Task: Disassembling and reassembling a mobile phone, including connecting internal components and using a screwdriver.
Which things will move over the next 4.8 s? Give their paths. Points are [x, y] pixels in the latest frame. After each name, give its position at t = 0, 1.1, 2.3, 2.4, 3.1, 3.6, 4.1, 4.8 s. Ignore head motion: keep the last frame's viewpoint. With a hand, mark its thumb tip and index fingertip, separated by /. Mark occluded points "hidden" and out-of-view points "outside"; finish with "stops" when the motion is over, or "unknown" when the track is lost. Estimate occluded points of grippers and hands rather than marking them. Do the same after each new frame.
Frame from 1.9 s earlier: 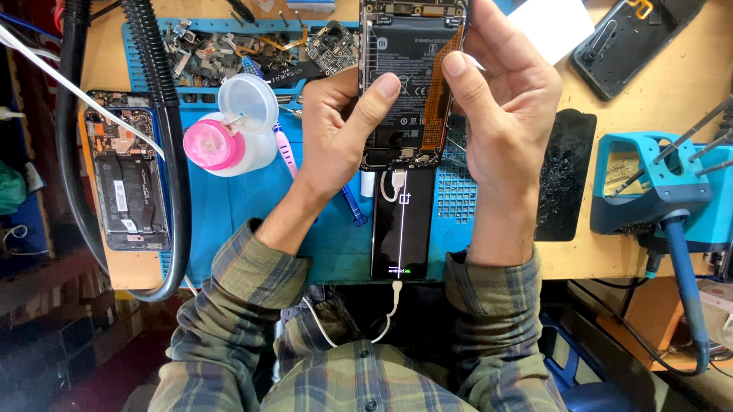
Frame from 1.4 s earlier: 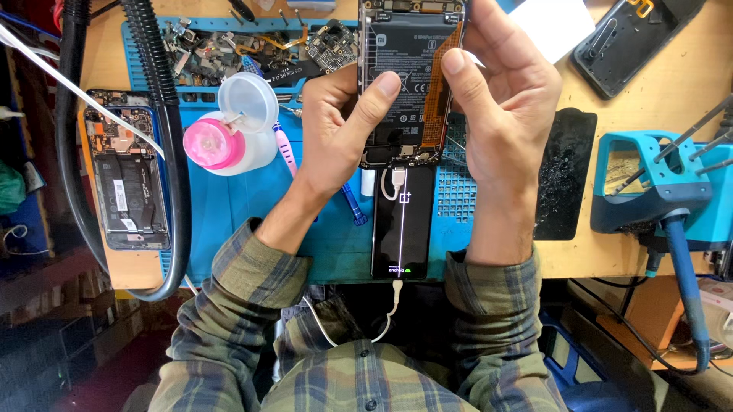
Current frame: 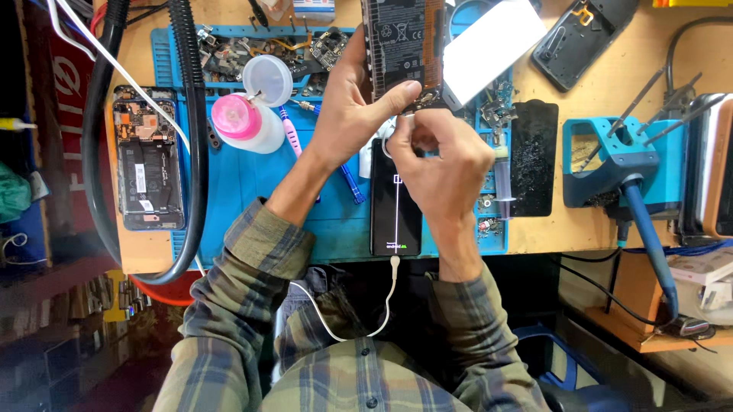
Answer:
smartphone with exposed battery and orange flex cable: [405, 34] [318, 219] [332, 313] [332, 314] [335, 322] [337, 321] [297, 300] [301, 302]
short white charging cable: [387, 149] [427, 132] [357, 239] stops
small square camera module: hidden hidden [315, 267] [313, 269] [319, 268] [322, 266] [255, 256] [262, 257]
left hand: [418, 82]/[402, 19] [334, 240]/[336, 261] [335, 312]/[338, 285] [336, 316]/[338, 286] [341, 318]/[343, 295] [343, 321]/[343, 287] [314, 308]/[296, 272] [319, 311]/[301, 275]
right hand: [410, 122]/[410, 129] [434, 60]/[439, 42] [356, 294]/[353, 287] [358, 295]/[357, 285] [331, 304]/[325, 307] [335, 307]/[329, 308] [353, 342]/[344, 345] [342, 360]/[342, 354]

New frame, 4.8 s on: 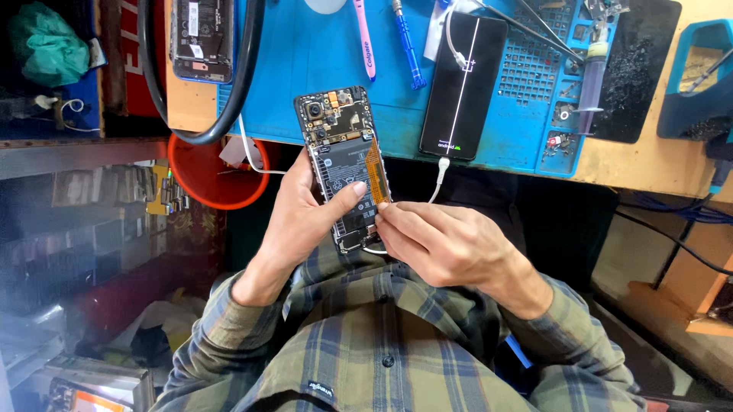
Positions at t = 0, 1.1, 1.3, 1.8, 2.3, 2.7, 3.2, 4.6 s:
smartphone with exposed battery and orange flex cable: [346, 169] [374, 200] [376, 203] [378, 207] [375, 198] [372, 198] [375, 206] [377, 211]
small square camera module: [314, 110] [359, 137] [361, 139] [363, 141] [355, 137] [354, 140] [362, 142] [371, 149]
left hand: [363, 180]/[349, 144] [383, 218]/[382, 183] [384, 220]/[387, 185] [386, 223]/[388, 187] [382, 222]/[382, 177] [381, 222]/[374, 181] [385, 228]/[387, 181] [381, 232]/[386, 192]
right hand: [383, 226]/[383, 222] [365, 148]/[368, 145] [371, 153]/[371, 144] [370, 154]/[377, 154] [455, 117]/[456, 98] [386, 152]/[392, 141] [405, 155]/[407, 151] [376, 163]/[388, 163]

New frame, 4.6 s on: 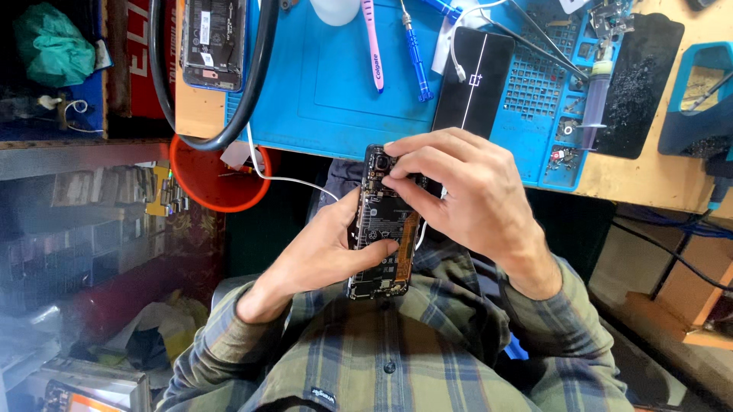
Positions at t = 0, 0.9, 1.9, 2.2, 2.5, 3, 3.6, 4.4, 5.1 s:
smartphone with exposed battery and orange flex cable: [384, 222] [387, 210] [420, 205] [427, 204] [436, 204] [446, 214] [440, 210] [428, 209] [456, 164]
left hand: [388, 243]/[393, 203] [394, 216]/[395, 183] [428, 212]/[433, 184] [437, 215]/[441, 182] [449, 216]/[451, 181] [438, 210]/[441, 186] [435, 204]/[440, 184] [411, 200]/[422, 189] [451, 212]/[432, 149]
right hand: [386, 176]/[398, 176] outside [454, 183]/[445, 163] [452, 181]/[452, 166] [456, 185]/[459, 171] [473, 203]/[481, 188] [466, 198]/[473, 184] [453, 201]/[463, 188] [484, 174]/[497, 161]

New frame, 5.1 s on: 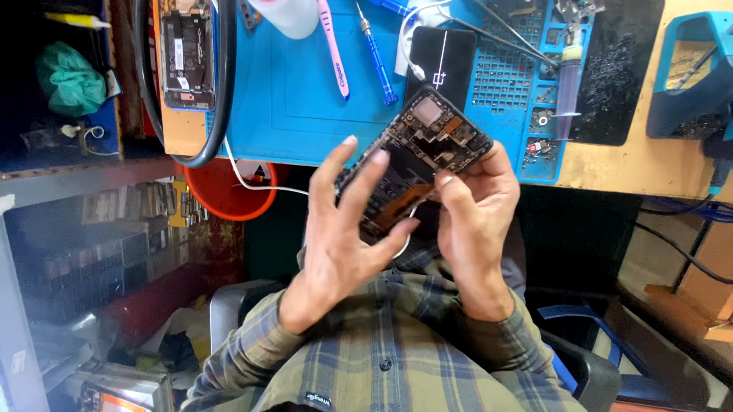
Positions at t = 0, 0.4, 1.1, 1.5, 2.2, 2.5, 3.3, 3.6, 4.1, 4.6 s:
smartphone with exposed battery and orange flex cable: [410, 166] [342, 177] [346, 206] [346, 202] [342, 210] [342, 210] [339, 208] [341, 208] [350, 208] [351, 208]
left hand: [410, 214]/[377, 153] [326, 200]/[390, 175] [305, 184]/[389, 216] [306, 182]/[375, 204] [303, 189]/[367, 209] [303, 191]/[364, 209] [304, 189]/[364, 207] [303, 190]/[365, 209] [304, 189]/[372, 205] [305, 190]/[374, 201]
right hand: [442, 174]/[454, 160] [415, 188]/[419, 178] [373, 230]/[364, 221] [370, 223]/[362, 219] [366, 232]/[359, 229] [367, 232]/[359, 229] [361, 226]/[353, 222] [359, 227]/[352, 222] [372, 223]/[369, 226] [379, 219]/[376, 223]

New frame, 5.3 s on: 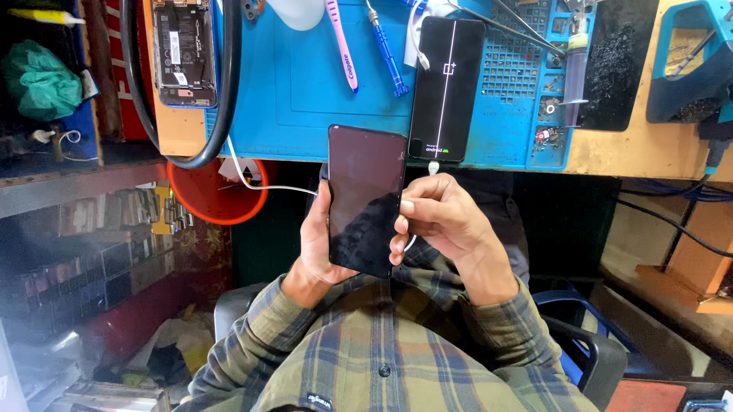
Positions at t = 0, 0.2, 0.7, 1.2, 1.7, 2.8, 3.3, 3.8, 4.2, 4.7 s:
smartphone with exposed battery and orange flex cable: [365, 200] [365, 199] [364, 198] [365, 188] [350, 183] [354, 205] [350, 211] [353, 213] [361, 214] [364, 211]
left hand: [319, 184]/[388, 184] [320, 185]/[386, 182] [320, 184]/[383, 177] [322, 190]/[381, 174] [350, 208]/[348, 139] [322, 175]/[379, 171] [327, 171]/[363, 183] [333, 176]/[367, 188] [360, 199]/[375, 183] [364, 197]/[379, 190]
right hand: [398, 211]/[396, 215] [395, 211]/[393, 215] [394, 209]/[389, 212] [391, 192]/[392, 181] [376, 202]/[388, 193] [382, 186]/[382, 170] [354, 189]/[348, 189] [360, 191]/[350, 187] [391, 190]/[391, 138] [388, 188]/[385, 144]

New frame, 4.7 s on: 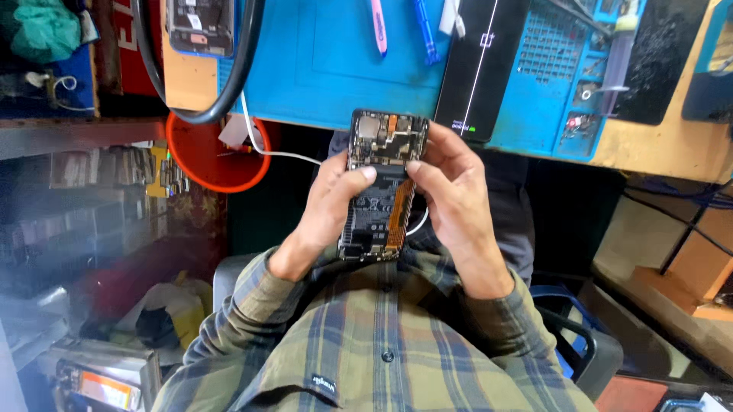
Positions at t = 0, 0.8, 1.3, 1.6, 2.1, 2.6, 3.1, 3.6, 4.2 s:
smartphone with exposed battery and orange flex cable: [381, 185] [378, 185] [377, 184] [378, 184] [381, 183] [382, 178] [359, 193] [357, 173] [365, 172]
left hand: [385, 170]/[400, 165] [381, 169]/[386, 172] [384, 163]/[389, 182] [374, 161]/[382, 176] [378, 166]/[381, 186] [383, 155]/[399, 159] [332, 164]/[358, 155] [358, 148]/[354, 139] [385, 169]/[383, 159]
right hand: [407, 164]/[409, 116] [401, 165]/[408, 112] [400, 168]/[407, 115] [400, 167]/[405, 115] [404, 165]/[408, 112] [407, 158]/[414, 112] [374, 200]/[348, 208] [397, 179]/[390, 171] [425, 165]/[440, 153]

